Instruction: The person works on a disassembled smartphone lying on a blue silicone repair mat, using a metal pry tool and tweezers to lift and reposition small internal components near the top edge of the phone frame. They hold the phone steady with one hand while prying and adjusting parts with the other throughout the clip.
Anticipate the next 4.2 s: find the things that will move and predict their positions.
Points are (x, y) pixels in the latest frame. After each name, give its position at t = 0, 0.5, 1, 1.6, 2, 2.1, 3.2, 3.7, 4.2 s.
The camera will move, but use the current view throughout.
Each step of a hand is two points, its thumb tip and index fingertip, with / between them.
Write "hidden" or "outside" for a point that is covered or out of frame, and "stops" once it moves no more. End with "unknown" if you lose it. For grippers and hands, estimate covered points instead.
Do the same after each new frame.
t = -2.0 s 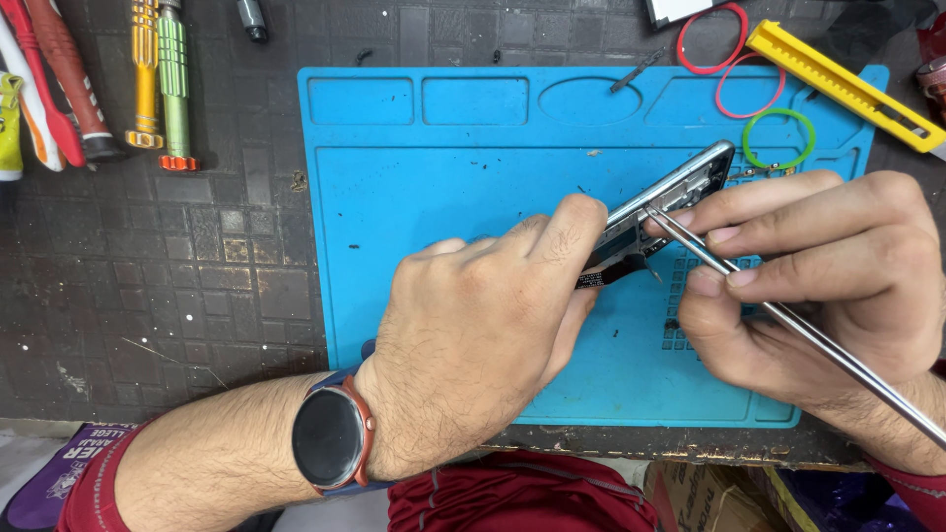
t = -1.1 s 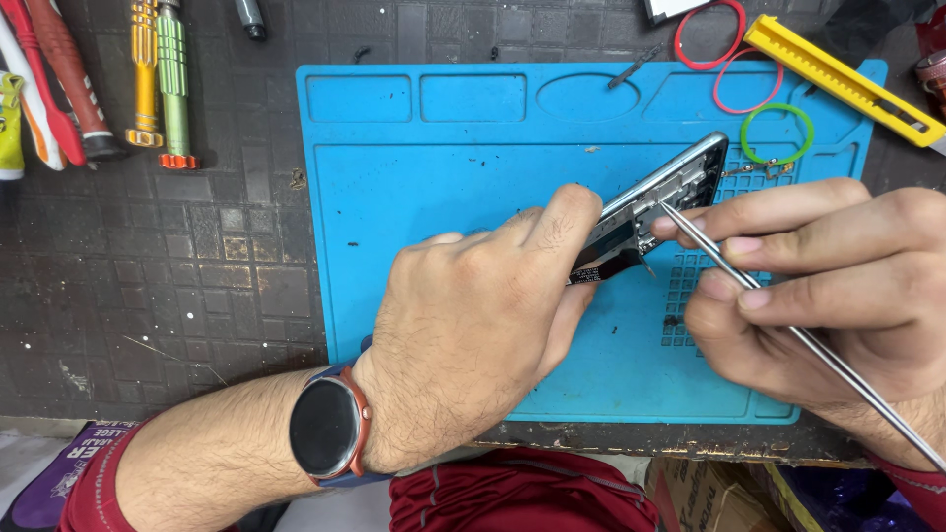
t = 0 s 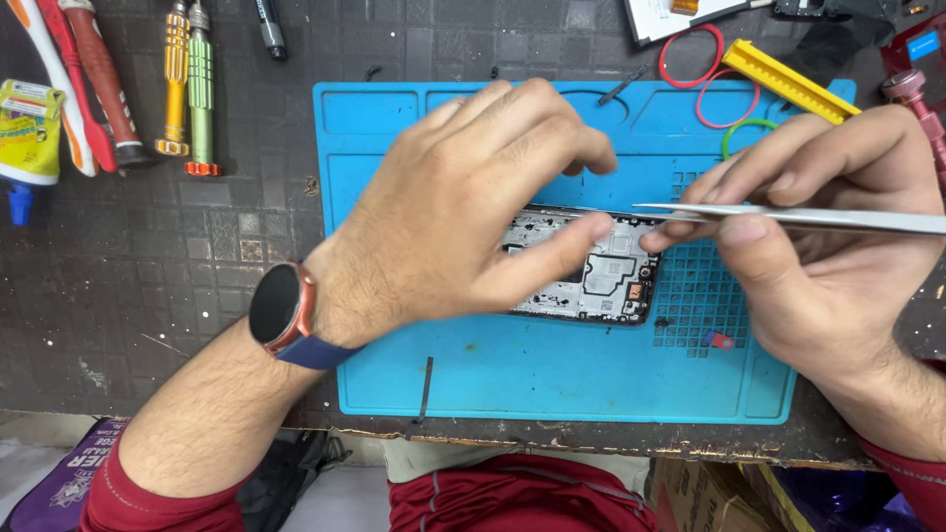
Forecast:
metal tweezers: (806, 217) (793, 223) (840, 147) (838, 172) (858, 348) (820, 307) (805, 285) (796, 283) (807, 292)
left hand: (602, 233)/(587, 177) (612, 217)/(584, 203) (456, 73)/(415, 21) (556, 329)/(591, 194) (565, 334)/(597, 193) (563, 333)/(595, 198) stops
right hand: (731, 218)/(793, 186) (730, 233)/(786, 204) (794, 156)/(813, 136) (771, 179)/(833, 147) (782, 313)/(796, 310) (734, 292)/(735, 287) (710, 271)/(706, 277) (700, 276)/(701, 282) (706, 279)/(712, 283)

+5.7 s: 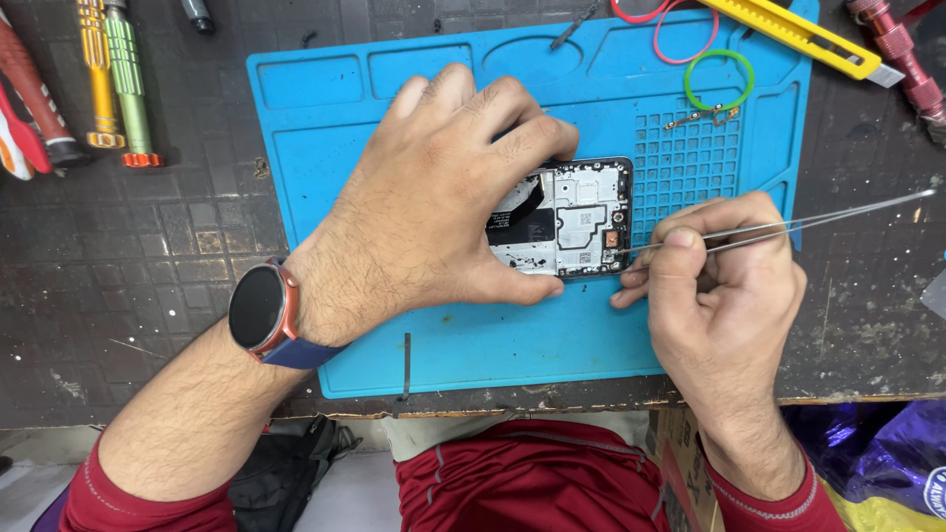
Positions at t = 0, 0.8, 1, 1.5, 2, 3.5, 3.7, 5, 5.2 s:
metal tweezers: (778, 226) (788, 228) (781, 271) (766, 305) (762, 306) (765, 307) (766, 308) (788, 249) (765, 164)
left hand: (540, 285)/(562, 144) (537, 286)/(558, 147) (539, 286)/(560, 146) (540, 283)/(558, 147) (539, 283)/(558, 144) (538, 284)/(559, 149) (539, 286)/(560, 147) (548, 261)/(485, 154) (539, 261)/(480, 165)
right hand: (679, 222)/(684, 233) (685, 221)/(689, 225) (682, 247)/(686, 234) (655, 269)/(674, 259) (653, 267)/(676, 261) (648, 268)/(667, 267) (650, 264)/(667, 270) (684, 230)/(724, 207) (631, 194)/(644, 185)

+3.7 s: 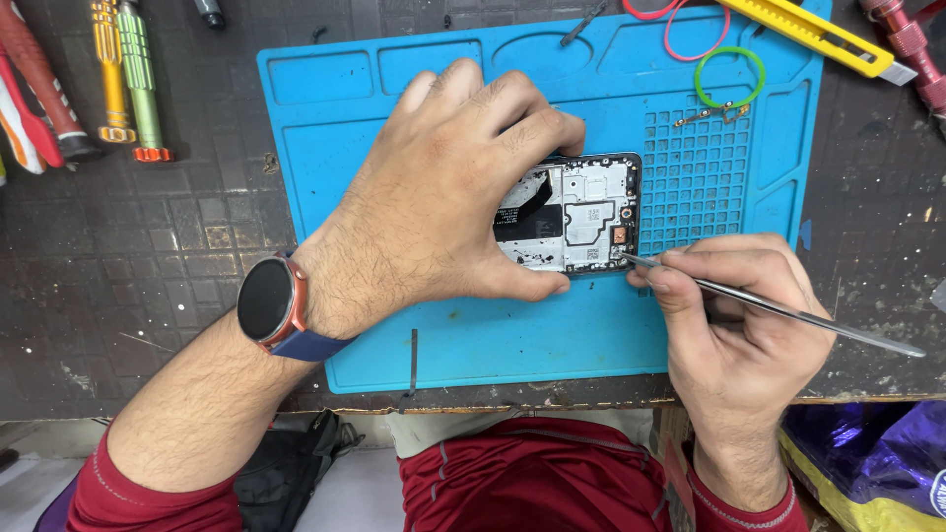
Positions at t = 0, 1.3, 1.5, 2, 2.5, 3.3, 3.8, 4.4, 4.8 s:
disassembled smartphone frame: (528, 217) (515, 208) (510, 214) (500, 219) stops
metal tweezers: (774, 306) (799, 247) (776, 161) (760, 155) (756, 145) (756, 144) (776, 207) (749, 229) (743, 235)
left hand: (546, 283)/(569, 143) (556, 258)/(494, 150) (547, 258)/(489, 161) (534, 264)/(475, 167) (537, 261)/(478, 158) (538, 261)/(483, 158) (531, 264)/(472, 171) stops
right hand: (658, 261)/(675, 268) (693, 228)/(733, 205) (640, 191)/(653, 182) (633, 178)/(645, 169) (632, 171)/(644, 166) (630, 171)/(639, 170) (643, 208)/(668, 191) (626, 212)/(651, 203) (620, 212)/(647, 210)

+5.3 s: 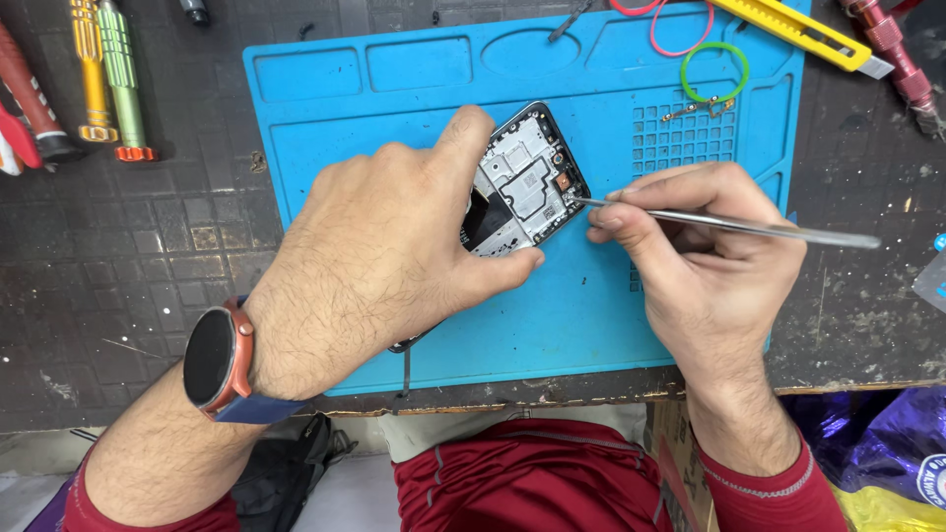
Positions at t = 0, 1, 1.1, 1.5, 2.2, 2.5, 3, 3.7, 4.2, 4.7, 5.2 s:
disassembled smartphone frame: (488, 216) (488, 215) (488, 214) (489, 214) (487, 215) (488, 217) (501, 201) (503, 154) stops
metal tweezers: (730, 223) (731, 221) (730, 220) (735, 192) (733, 170) (737, 166) (765, 164) (787, 159) (778, 220) (772, 247) (762, 163)
left hand: (523, 259)/(464, 170) (525, 256)/(465, 167) (523, 257)/(463, 169) (519, 260)/(463, 169) (519, 260)/(470, 165) (520, 262)/(473, 163) (534, 248)/(476, 154) (527, 243)/(486, 74) (608, 258)/(572, 230) (584, 224)/(564, 211) (414, 48)/(364, 45)
right hand: (611, 203)/(638, 208) (612, 203)/(640, 207) (612, 201)/(641, 206) (620, 192)/(641, 183) (629, 185)/(668, 173) (641, 176)/(680, 167) (677, 172)/(720, 141) (715, 172)/(720, 162) (685, 239)/(705, 214) (678, 243)/(664, 223) (645, 174)/(655, 158)

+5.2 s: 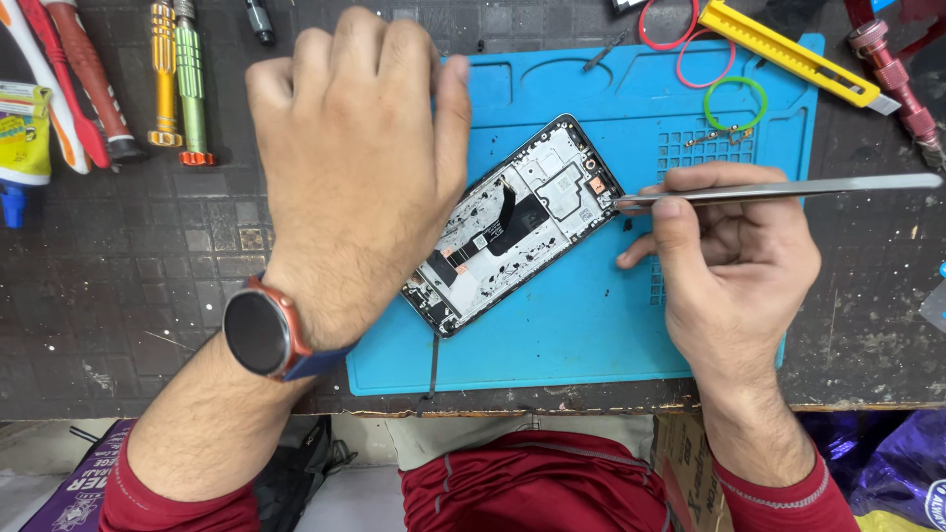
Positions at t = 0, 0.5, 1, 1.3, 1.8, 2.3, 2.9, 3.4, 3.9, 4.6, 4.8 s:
disassembled smartphone frame: (511, 225) (532, 212) (530, 211) (532, 212) (528, 208) (521, 208) (521, 215) (519, 213) (519, 213) (520, 210) (534, 204)
metal tweezers: (780, 189) (764, 210) (764, 212) (761, 213) (793, 181) (771, 173) (752, 157) (708, 116) (714, 115) (725, 126) (760, 171)
left hand: (468, 75)/(423, 71) (572, 263)/(538, 111) (576, 257)/(534, 143) (571, 257)/(539, 132) (561, 251)/(546, 104) (552, 256)/(571, 83) (555, 268)/(568, 87) (556, 266)/(567, 87) (554, 265)/(564, 88) (555, 263)/(571, 84) (588, 247)/(572, 78)
right hand: (670, 196)/(680, 181) (652, 198)/(673, 194) (651, 201)/(673, 197) (647, 201)/(673, 194) (665, 190)/(684, 182) (651, 192)/(660, 175) (632, 185)/(636, 179) (626, 169)/(626, 169) (623, 173)/(623, 173) (628, 193)/(624, 180) (661, 189)/(687, 159)

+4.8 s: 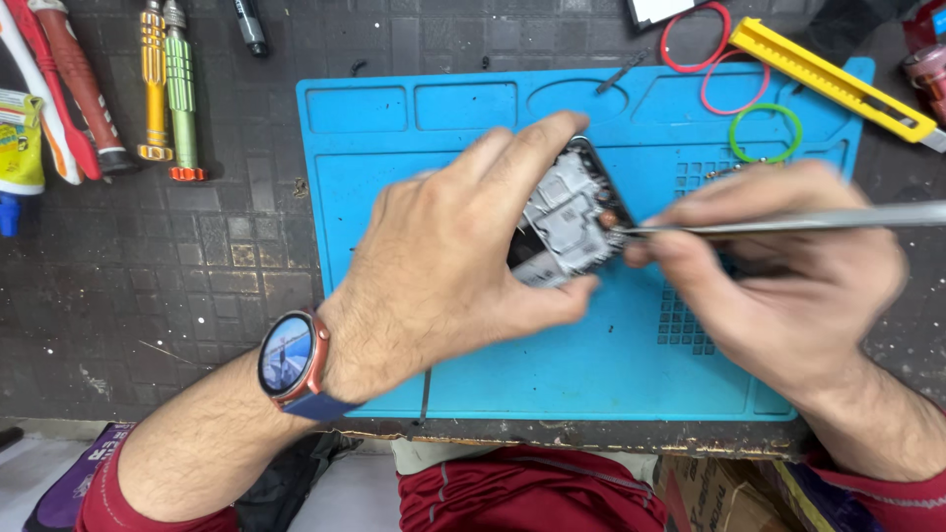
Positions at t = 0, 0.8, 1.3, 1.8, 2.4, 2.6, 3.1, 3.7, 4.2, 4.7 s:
disassembled smartphone frame: (532, 244) (573, 297) (564, 307) stops
metal tweezers: (786, 225) (809, 202) (809, 218) (810, 217) (808, 212) (806, 208) (802, 212) (799, 216) (795, 228) (788, 239)
left hand: (590, 290)/(579, 112) (593, 245)/(589, 189) (598, 236)/(607, 198) (599, 231)/(608, 204) (596, 233)/(601, 206) (598, 233)/(603, 203) (594, 231)/(599, 201) (593, 230)/(599, 197) (593, 227)/(597, 193) (589, 230)/(591, 193)
right hand: (673, 233)/(704, 203) (692, 216)/(731, 184) (675, 221)/(718, 187) (683, 218)/(715, 203) (681, 212)/(715, 197) (683, 213)/(715, 197) (672, 214)/(711, 203) (674, 209)/(718, 203) (668, 214)/(716, 208) (657, 213)/(712, 208)

